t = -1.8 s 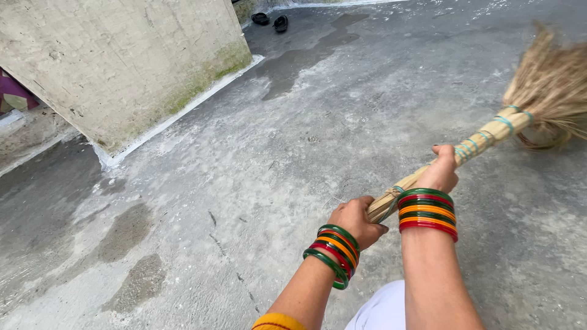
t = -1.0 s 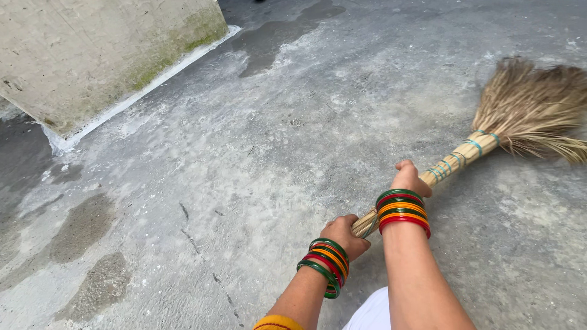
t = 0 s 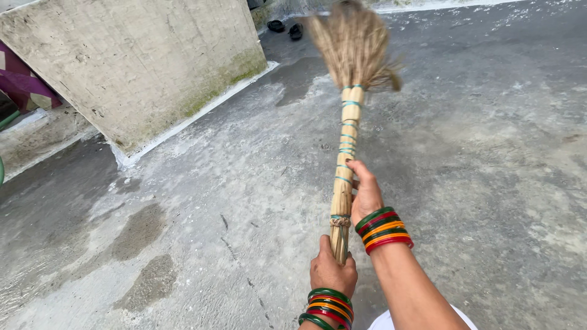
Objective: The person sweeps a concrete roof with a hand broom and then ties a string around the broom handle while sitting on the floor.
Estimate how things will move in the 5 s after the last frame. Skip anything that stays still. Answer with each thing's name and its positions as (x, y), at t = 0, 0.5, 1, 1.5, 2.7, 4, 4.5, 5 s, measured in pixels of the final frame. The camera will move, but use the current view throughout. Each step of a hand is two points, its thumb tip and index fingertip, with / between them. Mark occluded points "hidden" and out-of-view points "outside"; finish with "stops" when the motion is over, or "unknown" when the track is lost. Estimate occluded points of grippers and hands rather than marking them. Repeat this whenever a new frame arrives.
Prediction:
straw hand broom: (350, 115) (511, 170) (450, 178) (355, 170) outside (393, 146) (517, 197) (441, 173)
left hand: (348, 257)/(334, 247) (357, 248)/(365, 231) (363, 290)/(361, 272) (345, 293)/(335, 286) (395, 239)/(400, 224) (363, 294)/(353, 280) (357, 248)/(352, 235) (365, 284)/(349, 279)
right hand: (351, 163)/(341, 170) (430, 180)/(442, 200) (398, 201)/(406, 218) (335, 195)/(339, 203) (497, 190)/(493, 199) (379, 174)/(374, 180) (442, 192)/(460, 210) (401, 194)/(410, 206)

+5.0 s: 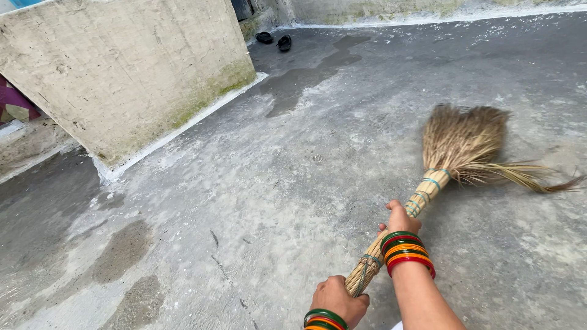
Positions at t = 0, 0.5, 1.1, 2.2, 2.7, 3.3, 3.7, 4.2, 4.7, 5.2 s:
straw hand broom: (429, 186) (352, 186) (417, 135) (362, 183) (389, 156) (495, 223) (407, 196) (368, 179) (457, 184) (514, 226)
left hand: (362, 299)/(345, 295) (346, 312)/(335, 306) (343, 277)/(335, 261) (341, 326)/(334, 308) (341, 310)/(335, 289) (320, 275)/(326, 268) outside/(322, 316) outside/(326, 320) (322, 305)/(326, 292) (330, 269)/(338, 264)
right hand: (392, 207)/(401, 218) (332, 216)/(341, 215) (379, 176)/(373, 183) (346, 217)/(345, 226) (355, 201)/(359, 205) (412, 227)/(413, 231) (369, 233)/(368, 238) (342, 220)/(344, 225) (389, 216)/(392, 220) (429, 229)/(427, 232)

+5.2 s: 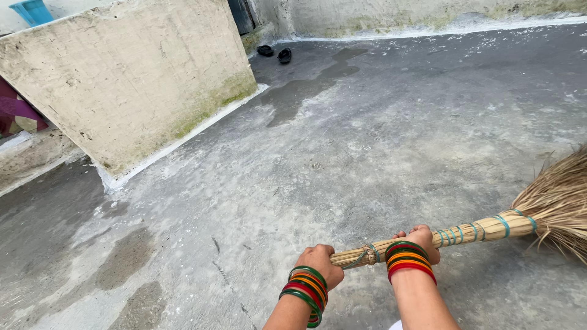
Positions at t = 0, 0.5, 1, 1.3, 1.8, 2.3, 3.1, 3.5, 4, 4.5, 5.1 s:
straw hand broom: (495, 226) (398, 190) (345, 176) (390, 146) (536, 208) (449, 188) (344, 172) (401, 147) (467, 201) (385, 190) (399, 161)
left hand: (327, 270)/(335, 265) (338, 316)/(335, 303) (351, 322)/(342, 307) (343, 307)/(336, 288) (368, 271)/(374, 257) (361, 299)/(361, 290) (351, 311)/(341, 306) (360, 305)/(343, 281) (355, 281)/(344, 274) (349, 309)/(336, 307) (343, 295)/(338, 297)
right hand: (420, 231)/(418, 235) (371, 221)/(369, 226) (334, 215)/(336, 220) (359, 196)/(362, 197) (458, 214)/(463, 221) (410, 210)/(411, 215) (333, 211)/(339, 213) (364, 191)/(367, 195) (407, 219)/(408, 222) (356, 227)/(358, 231) (357, 206)/(361, 207)

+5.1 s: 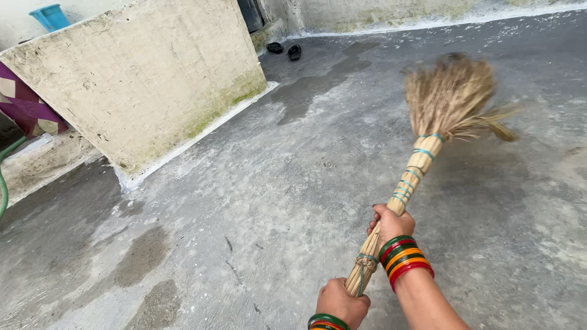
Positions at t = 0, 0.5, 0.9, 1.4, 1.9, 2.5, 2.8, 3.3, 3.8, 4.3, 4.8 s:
straw hand broom: (420, 160) (482, 210) (414, 199) (372, 182) (455, 162) (489, 210) (438, 193) (365, 182) (447, 171) (505, 212) (387, 193)
left hand: (360, 299)/(353, 301) (346, 284)/(338, 277) (349, 317)/(335, 312) (351, 319)/(341, 317) (372, 296)/(364, 299) (362, 305)/(354, 300) (365, 315)/(354, 311) (359, 324)/(355, 328) (368, 300)/(359, 301) (364, 293)/(352, 284) outside
right hand: (375, 207)/(379, 208) (408, 225)/(409, 229) (372, 236)/(373, 239) (346, 227)/(350, 229) (398, 207)/(403, 209) (416, 229)/(422, 234) (391, 228)/(393, 231) (344, 228)/(348, 230) (394, 212)/(398, 213) (426, 227)/(429, 230) (360, 237)/(363, 240)

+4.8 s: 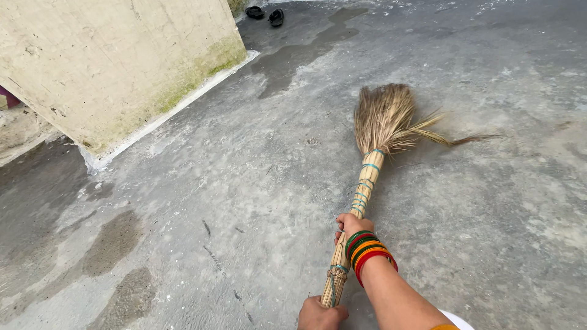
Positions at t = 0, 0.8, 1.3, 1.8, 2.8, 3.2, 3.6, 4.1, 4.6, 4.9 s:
straw hand broom: (369, 172) (415, 142) (521, 169) (427, 151) (269, 130) (434, 150) (475, 180) (402, 170) (334, 169) (391, 131)
left hand: (341, 313)/(334, 315) (352, 286)/(342, 288) (384, 264)/(374, 260) (371, 253)/(352, 257) (252, 258)/(240, 265) (340, 264)/(326, 260) (357, 268)/(342, 261) (354, 293)/(340, 291) (323, 314)/(311, 303) (332, 290)/(326, 278)
right hand: (340, 218)/(343, 221) (367, 187)/(373, 191) (443, 189)/(447, 193) (398, 180)/(395, 181) (369, 180)/(367, 178) (404, 176)/(397, 185) (407, 199)/(410, 203) (365, 205)/(366, 208) (305, 223)/(318, 218) (342, 193)/(357, 186)

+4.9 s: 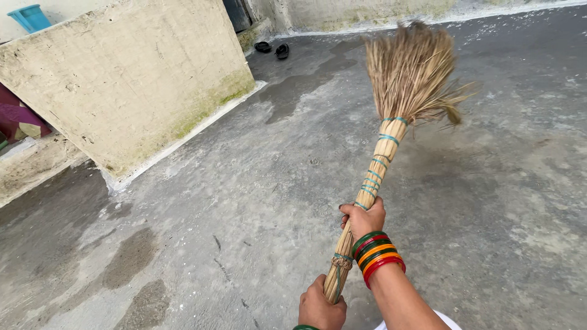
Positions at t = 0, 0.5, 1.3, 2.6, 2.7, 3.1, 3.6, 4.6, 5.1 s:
straw hand broom: (386, 147) (501, 219) (359, 185) (524, 199) (513, 194) (479, 179) (377, 170) (552, 174) (518, 177)
left hand: (337, 300)/(332, 288) (325, 253)/(334, 247) (330, 319)/(329, 307) (356, 250)/(361, 237) (359, 253)/(359, 238) (364, 257)/(357, 241) (354, 285)/(340, 280) (407, 258)/(409, 246) (399, 259)/(404, 247)
right hand: (344, 206)/(358, 199) (408, 222)/(431, 231) (334, 229)/(337, 229) (437, 206)/(446, 210) (434, 204)/(441, 207) (420, 198)/(425, 197) (351, 199)/(357, 202) (485, 186)/(491, 196) (466, 190)/(468, 193)

